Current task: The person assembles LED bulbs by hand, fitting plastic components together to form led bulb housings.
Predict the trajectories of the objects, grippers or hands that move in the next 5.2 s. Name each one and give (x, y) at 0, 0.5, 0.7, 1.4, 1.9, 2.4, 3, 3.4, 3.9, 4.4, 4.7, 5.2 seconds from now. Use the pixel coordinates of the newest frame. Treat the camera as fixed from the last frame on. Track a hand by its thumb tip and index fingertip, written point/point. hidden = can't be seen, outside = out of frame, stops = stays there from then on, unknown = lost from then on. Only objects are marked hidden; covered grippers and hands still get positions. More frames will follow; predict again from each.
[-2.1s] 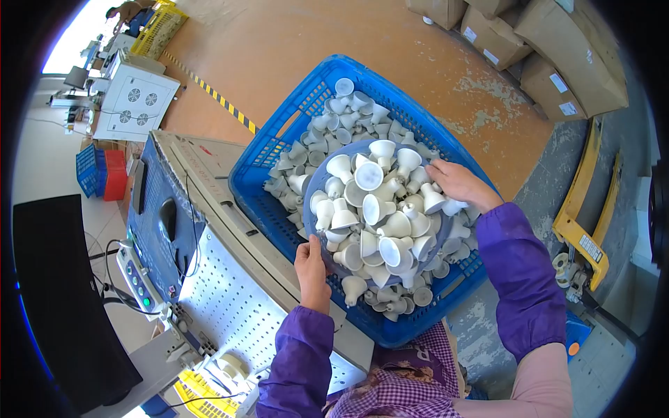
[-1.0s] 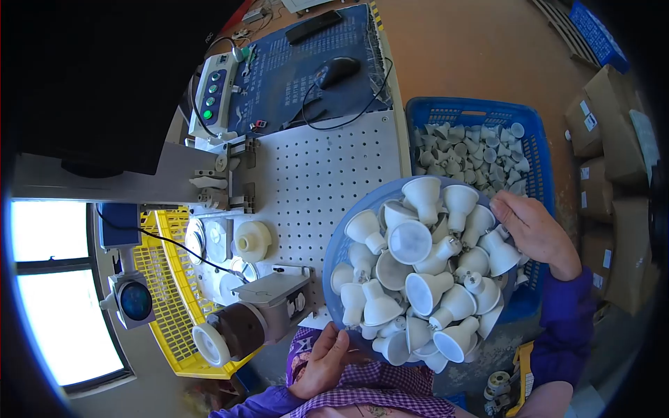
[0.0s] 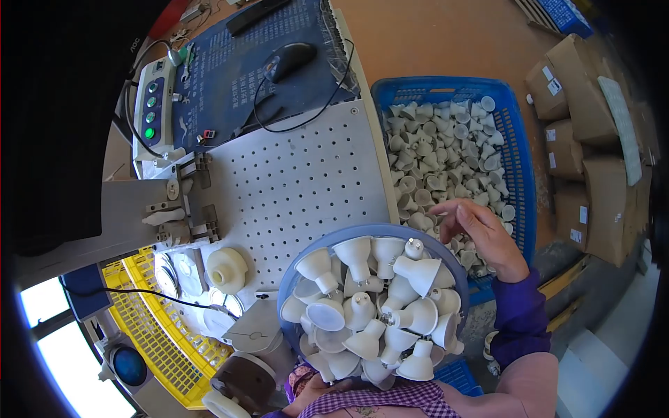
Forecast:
white bulb housing: (447, 332) (447, 332) (453, 328) (474, 333) (465, 368) (416, 408) outside (218, 416) outside stops
left hand: (342, 375)/(344, 364) (346, 394)/(351, 385) (342, 400)/(349, 392) (367, 360)/(366, 344) (365, 361)/(367, 344) (362, 355)/(363, 337) (357, 353)/(356, 338) (349, 350)/(351, 338) (350, 345)/(352, 336) (351, 340)/(354, 332) (351, 335)/(354, 327) (349, 347)/(351, 340)
right hand: (457, 209)/(433, 221) (471, 382)/(472, 342) (433, 366)/(457, 337) (462, 364)/(472, 351) (462, 392)/(465, 379) outside outside outside outside outside outside/(205, 415) outside

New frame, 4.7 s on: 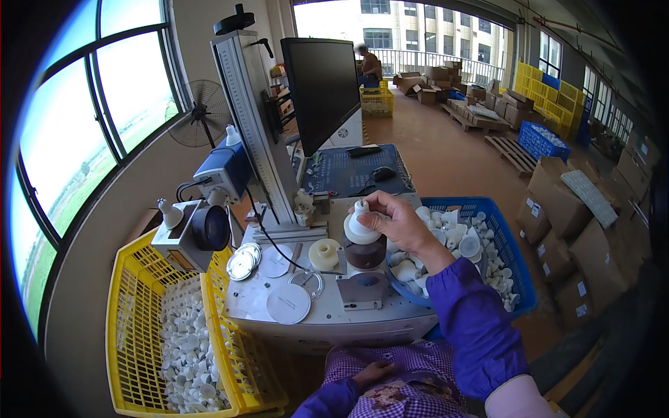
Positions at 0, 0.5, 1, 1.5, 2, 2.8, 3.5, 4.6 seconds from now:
white bulb housing: (361, 219) (363, 218) (363, 218) (363, 218) (363, 218) (363, 218) (363, 218) (314, 306)
white bulb housing: hidden hidden hidden (416, 272) (419, 268) (425, 303) (425, 305) (361, 220)
left hand: (394, 365)/(392, 369) (396, 364)/(393, 370) (394, 364)/(393, 369) (393, 364)/(392, 369) (392, 364)/(391, 368) (394, 344)/(392, 338) (390, 295)/(381, 278) (311, 296)/(317, 291)
right hand: (359, 218)/(357, 208) (425, 208)/(424, 199) (418, 286)/(415, 268) (414, 280)/(412, 268) (422, 271)/(424, 260) (431, 301)/(431, 289) (429, 303)/(430, 290) (355, 215)/(358, 206)

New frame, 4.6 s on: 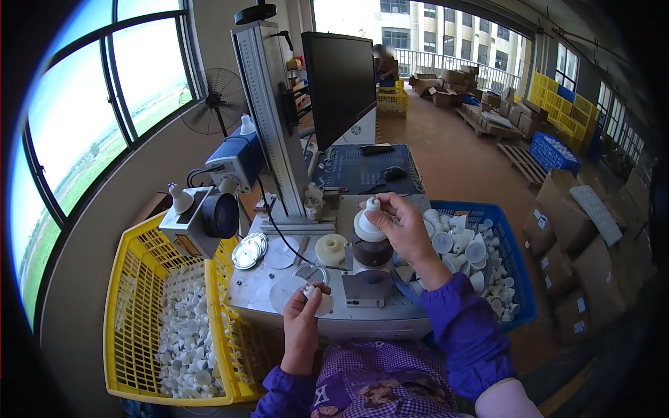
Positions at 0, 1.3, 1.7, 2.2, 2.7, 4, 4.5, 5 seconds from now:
white bulb housing: (318, 300) (327, 352) (337, 339) (362, 215) (296, 271) (342, 339) (351, 349) (355, 353)
white bulb housing: (371, 217) (371, 217) (371, 217) (376, 215) (320, 256) (360, 332) (368, 342) (372, 347)
white bulb housing: hidden (475, 259) (463, 271) (434, 255) (371, 217) stops
white bulb housing: hidden hidden hidden hidden hidden (479, 277) (476, 281) (488, 289)
left hand: (316, 290)/(323, 285) (333, 334)/(331, 347) (351, 322)/(350, 327) (379, 213)/(364, 194) (320, 252)/(311, 244) (360, 325)/(357, 320) (368, 336)/(365, 330) (375, 342)/(371, 338)
right hand: (366, 213)/(369, 204) (478, 266)/(474, 250) (464, 271)/(467, 257) (437, 256)/(435, 241) (368, 213)/(370, 201) (481, 279)/(486, 264) (477, 293)/(478, 275) (480, 291)/(488, 279)

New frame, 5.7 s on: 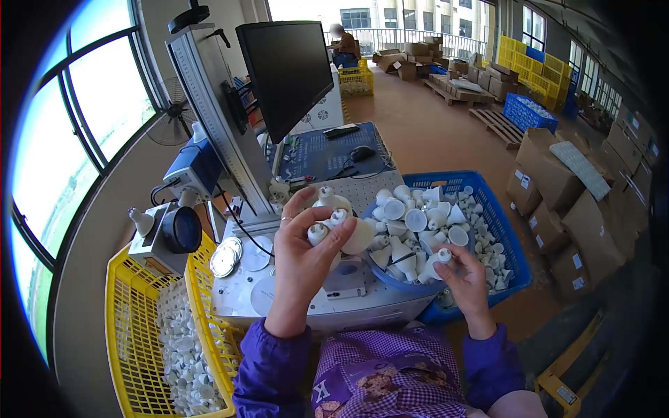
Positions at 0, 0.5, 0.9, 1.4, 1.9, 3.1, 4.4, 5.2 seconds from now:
white bulb housing: (322, 240) (226, 268) (191, 329) (186, 364) (188, 364) hidden hidden hidden
white bulb housing: (352, 231) (252, 241) (201, 308) (190, 347) (194, 348) hidden hidden hidden
white bulb housing: (330, 205) (250, 227) hidden hidden hidden hidden hidden hidden
white bulb housing: (439, 263) (334, 204) (328, 207) (327, 207) (328, 208) (329, 207) (329, 207) (284, 278)
white bulb housing: hidden hidden hidden hidden hidden (439, 216) (411, 231) (326, 208)
left hand: (353, 224)/(340, 214) (240, 241)/(240, 232) (188, 309)/(189, 303) (177, 346)/(180, 345) (181, 347)/(183, 350) (187, 352)/(184, 351) (280, 246)/(266, 229) (275, 274)/(277, 266)
right hand: (436, 265)/(440, 249) (327, 202)/(332, 187) (321, 205)/(331, 189) (321, 206)/(319, 194) (320, 212)/(329, 195) (442, 227)/(433, 214) (414, 229)/(411, 215) (323, 205)/(325, 189)

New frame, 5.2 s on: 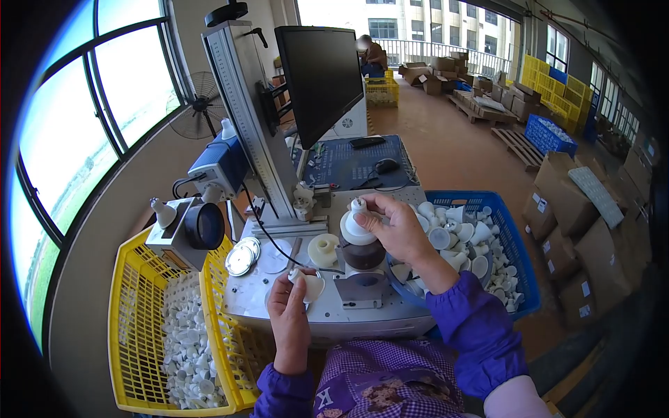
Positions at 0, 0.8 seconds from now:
white bulb housing: (306, 284) (338, 312)
left hand: (300, 280)/(302, 272) (337, 305)/(339, 299)
right hand: (355, 216)/(357, 200) (380, 236)/(392, 210)

